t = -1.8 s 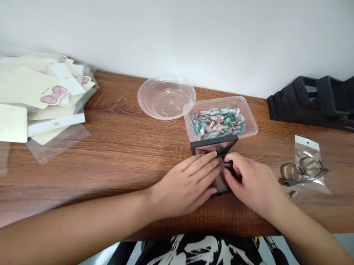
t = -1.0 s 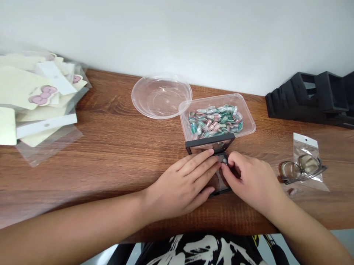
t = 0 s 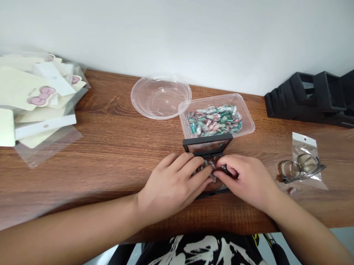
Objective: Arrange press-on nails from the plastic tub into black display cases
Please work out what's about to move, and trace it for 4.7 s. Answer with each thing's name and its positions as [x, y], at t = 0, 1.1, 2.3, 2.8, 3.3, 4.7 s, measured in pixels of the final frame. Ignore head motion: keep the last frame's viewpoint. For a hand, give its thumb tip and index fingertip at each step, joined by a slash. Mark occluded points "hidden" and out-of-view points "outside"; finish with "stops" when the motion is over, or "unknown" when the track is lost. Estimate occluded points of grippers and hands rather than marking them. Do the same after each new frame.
left hand: [211, 176]/[210, 169] [209, 174]/[211, 161] [209, 176]/[216, 159] [215, 210]/[221, 204] [212, 206]/[222, 197] [211, 209]/[211, 206]
right hand: [217, 172]/[219, 171] [216, 168]/[216, 169] [220, 169]/[217, 159] [219, 169]/[216, 161] [222, 168]/[217, 161] [218, 164]/[226, 171]

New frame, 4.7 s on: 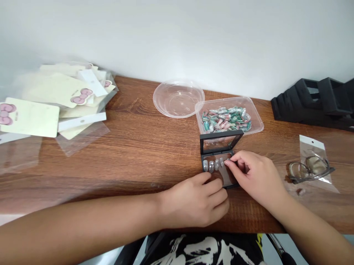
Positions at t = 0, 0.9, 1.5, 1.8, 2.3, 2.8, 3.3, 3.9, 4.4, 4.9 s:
left hand: [222, 202]/[222, 200] [213, 181]/[210, 182] [204, 170]/[203, 165] [202, 172]/[203, 168] [202, 170]/[203, 160] [203, 171]/[202, 158] [204, 171]/[204, 160] [205, 169]/[205, 161] [206, 168]/[205, 160] [209, 174]/[206, 160]
right hand: [228, 161]/[235, 167] [233, 167]/[230, 159] [229, 168]/[225, 161] [231, 170]/[226, 161] [229, 169]/[227, 160] [225, 167]/[227, 160] [232, 168]/[229, 157] [233, 163]/[236, 160] [232, 161]/[226, 160] [233, 163]/[225, 165]

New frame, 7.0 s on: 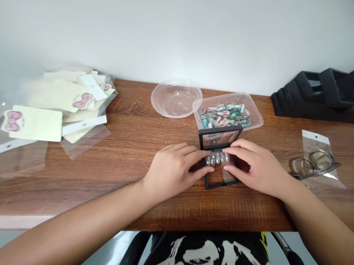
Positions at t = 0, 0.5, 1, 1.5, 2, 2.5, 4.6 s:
left hand: [212, 167]/[208, 155] [214, 166]/[209, 157] [216, 167]/[210, 153] [196, 153]/[196, 161] [227, 232]/[201, 226] [212, 220]/[187, 210] unknown
right hand: [228, 164]/[224, 152] [227, 163]/[223, 154] [228, 162]/[224, 152] [244, 150]/[238, 143] [257, 138]/[252, 136] [233, 120]/[223, 126] [233, 112]/[238, 115]

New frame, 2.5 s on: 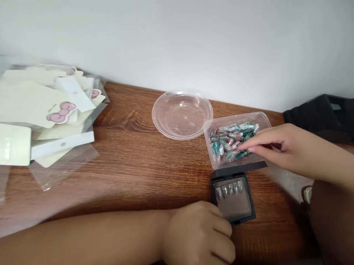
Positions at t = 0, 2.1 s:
right hand: [252, 149]/[238, 153] [252, 140]/[255, 142]

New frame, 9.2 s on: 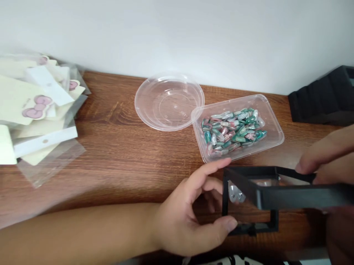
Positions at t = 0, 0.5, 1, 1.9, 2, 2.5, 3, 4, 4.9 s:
black hinged display case: [257, 197] [261, 207] [245, 214] [248, 216] [248, 216] [249, 216] [249, 216] [249, 221] [248, 225]
silver press-on nail with gem: hidden hidden hidden [232, 157] [234, 158] [242, 166] [246, 161] [265, 179] [295, 248]
left hand: [233, 229]/[231, 163] [225, 204]/[235, 195] [220, 207]/[228, 207] [223, 206]/[235, 203] [222, 207]/[235, 204] [222, 207]/[235, 204] [222, 205]/[235, 202] [224, 210]/[238, 206] [228, 212]/[240, 201]

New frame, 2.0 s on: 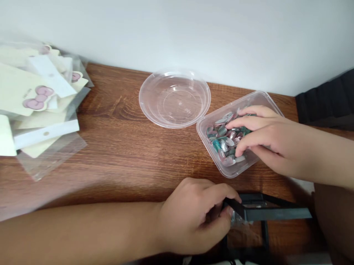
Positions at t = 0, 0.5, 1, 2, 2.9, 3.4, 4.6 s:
black hinged display case: [253, 219] [254, 220] [253, 220] [254, 224] [253, 228] [267, 216] [258, 200]
silver press-on nail with gem: [240, 159] [247, 167] [253, 163] [285, 185] [308, 257] outside [256, 223]
left hand: [226, 209]/[239, 207] [226, 208]/[239, 206] [226, 207]/[239, 204] [228, 212]/[242, 208] [233, 215]/[245, 203] [244, 227]/[235, 227] [241, 222]/[235, 218]
right hand: [251, 145]/[239, 160] [252, 167]/[246, 164] [253, 157]/[247, 159] unknown

